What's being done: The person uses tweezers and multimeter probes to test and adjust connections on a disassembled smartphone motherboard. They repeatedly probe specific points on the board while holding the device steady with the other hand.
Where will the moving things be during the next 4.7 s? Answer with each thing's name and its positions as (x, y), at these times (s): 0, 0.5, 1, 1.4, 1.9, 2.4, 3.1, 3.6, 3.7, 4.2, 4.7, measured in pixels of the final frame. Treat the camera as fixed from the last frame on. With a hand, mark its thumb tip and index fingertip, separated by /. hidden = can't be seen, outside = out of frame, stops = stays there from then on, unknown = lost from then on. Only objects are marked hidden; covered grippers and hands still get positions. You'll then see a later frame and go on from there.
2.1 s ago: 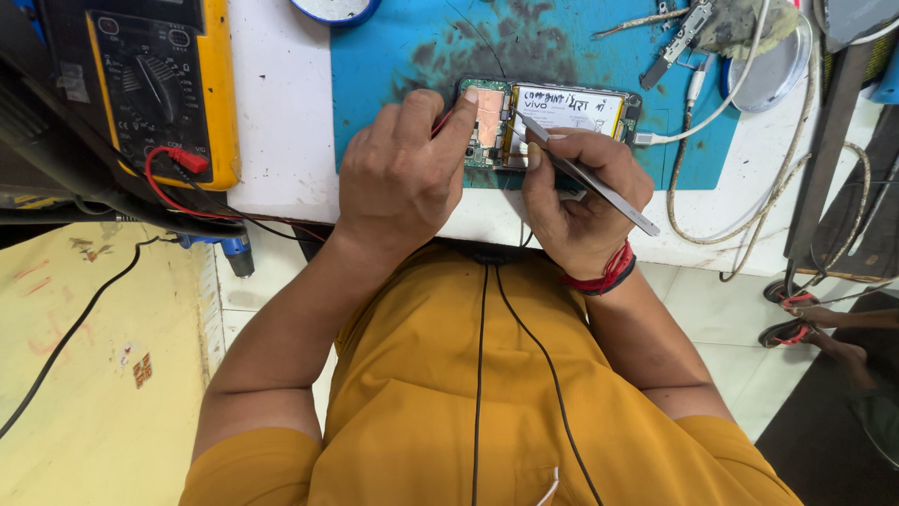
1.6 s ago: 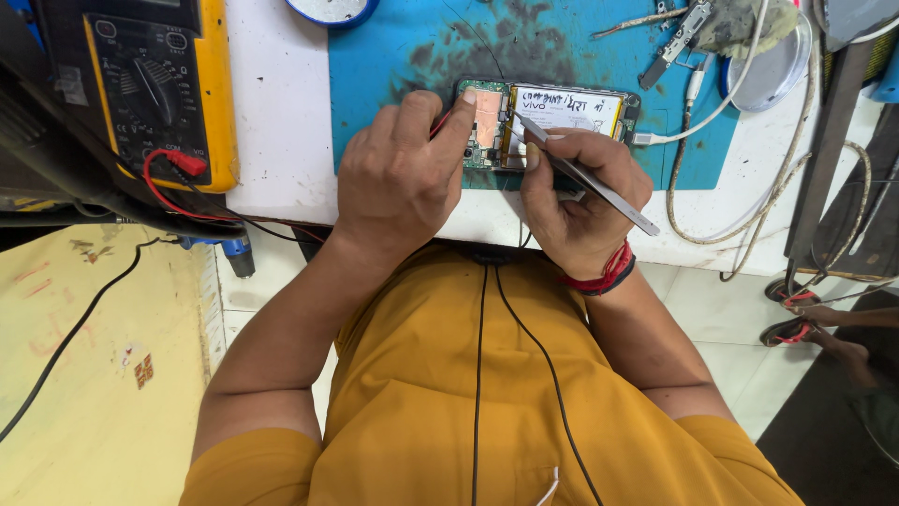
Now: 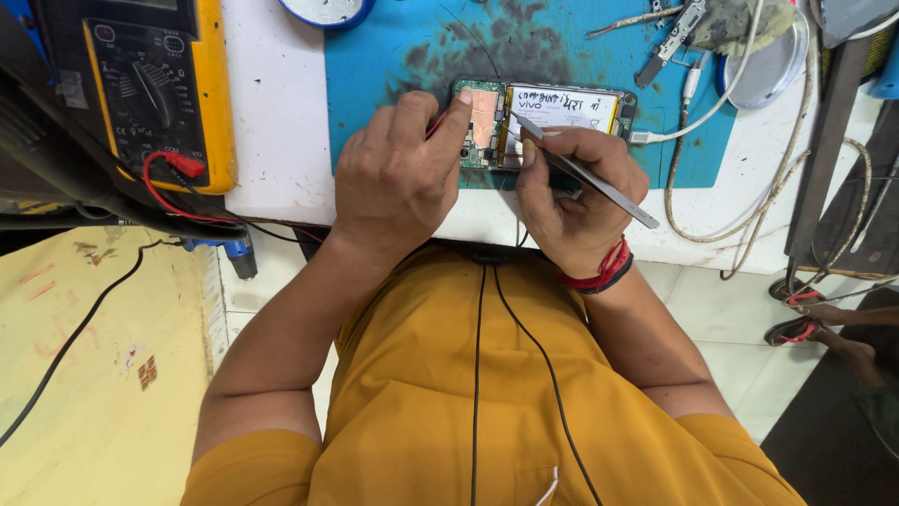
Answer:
disassembled smartphone: (541, 126) (541, 126) (541, 126) (541, 126) (541, 126) (548, 117) (565, 55) (551, 114) (552, 120) stops
metal tweezers: (584, 173) (585, 172) (585, 171) (586, 169) (622, 162) (739, 165) (744, 185) (733, 185) (734, 183) (730, 172) (732, 173)
left hand: (445, 129)/(462, 93) (448, 128)/(462, 93) (446, 128)/(463, 92) (446, 128)/(465, 94) (451, 188)/(475, 175) (512, 172)/(526, 86) (505, 71)/(516, 65) (487, 118)/(498, 120) (471, 126)/(499, 127) (494, 142)/(523, 137) (489, 154)/(518, 138)
right hand: (531, 147)/(556, 139) (531, 147)/(556, 139) (530, 146)/(558, 136) (532, 144)/(559, 134) (568, 143)/(599, 137) (709, 151)/(742, 144) (720, 179)/(764, 161) (707, 181)/(753, 160) (704, 179)/(750, 158) (693, 160)/(736, 146) (693, 164)/(737, 150)

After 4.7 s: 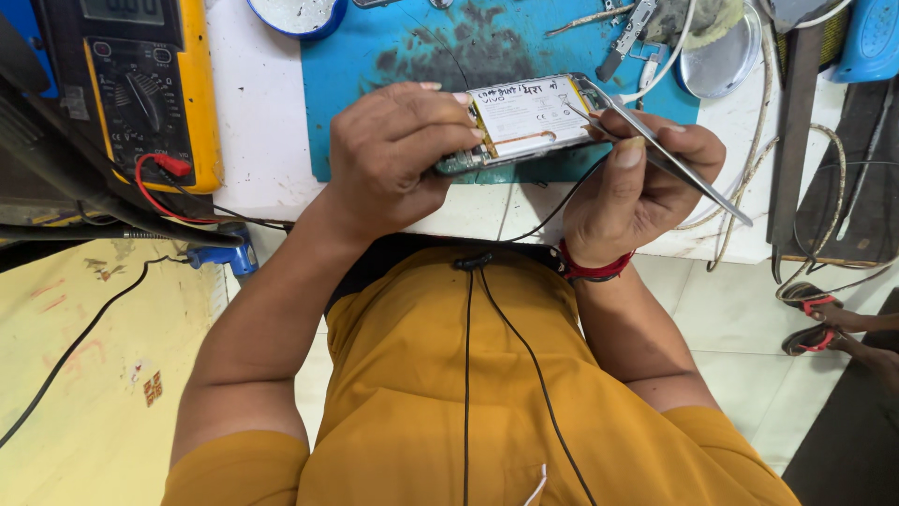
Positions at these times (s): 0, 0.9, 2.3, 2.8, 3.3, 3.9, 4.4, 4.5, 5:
metal tweezers: (667, 156) (610, 165) (552, 102) (553, 103) (553, 102) (540, 72) (529, 73) (526, 73) (521, 92)
left hand: (447, 152)/(469, 135) (507, 222)/(471, 192) (425, 132)/(429, 98) (424, 131)/(428, 97) (425, 132)/(427, 96) (428, 137)/(430, 103) (426, 139)/(429, 108) stops
right hand: (631, 150)/(670, 135) (583, 159)/(597, 129) (510, 97)/(523, 91) (512, 96)/(525, 90) (510, 93)/(522, 89) (494, 66)/(508, 78) (478, 69)/(498, 79) (474, 70)/(495, 79) (466, 85)/(489, 90)

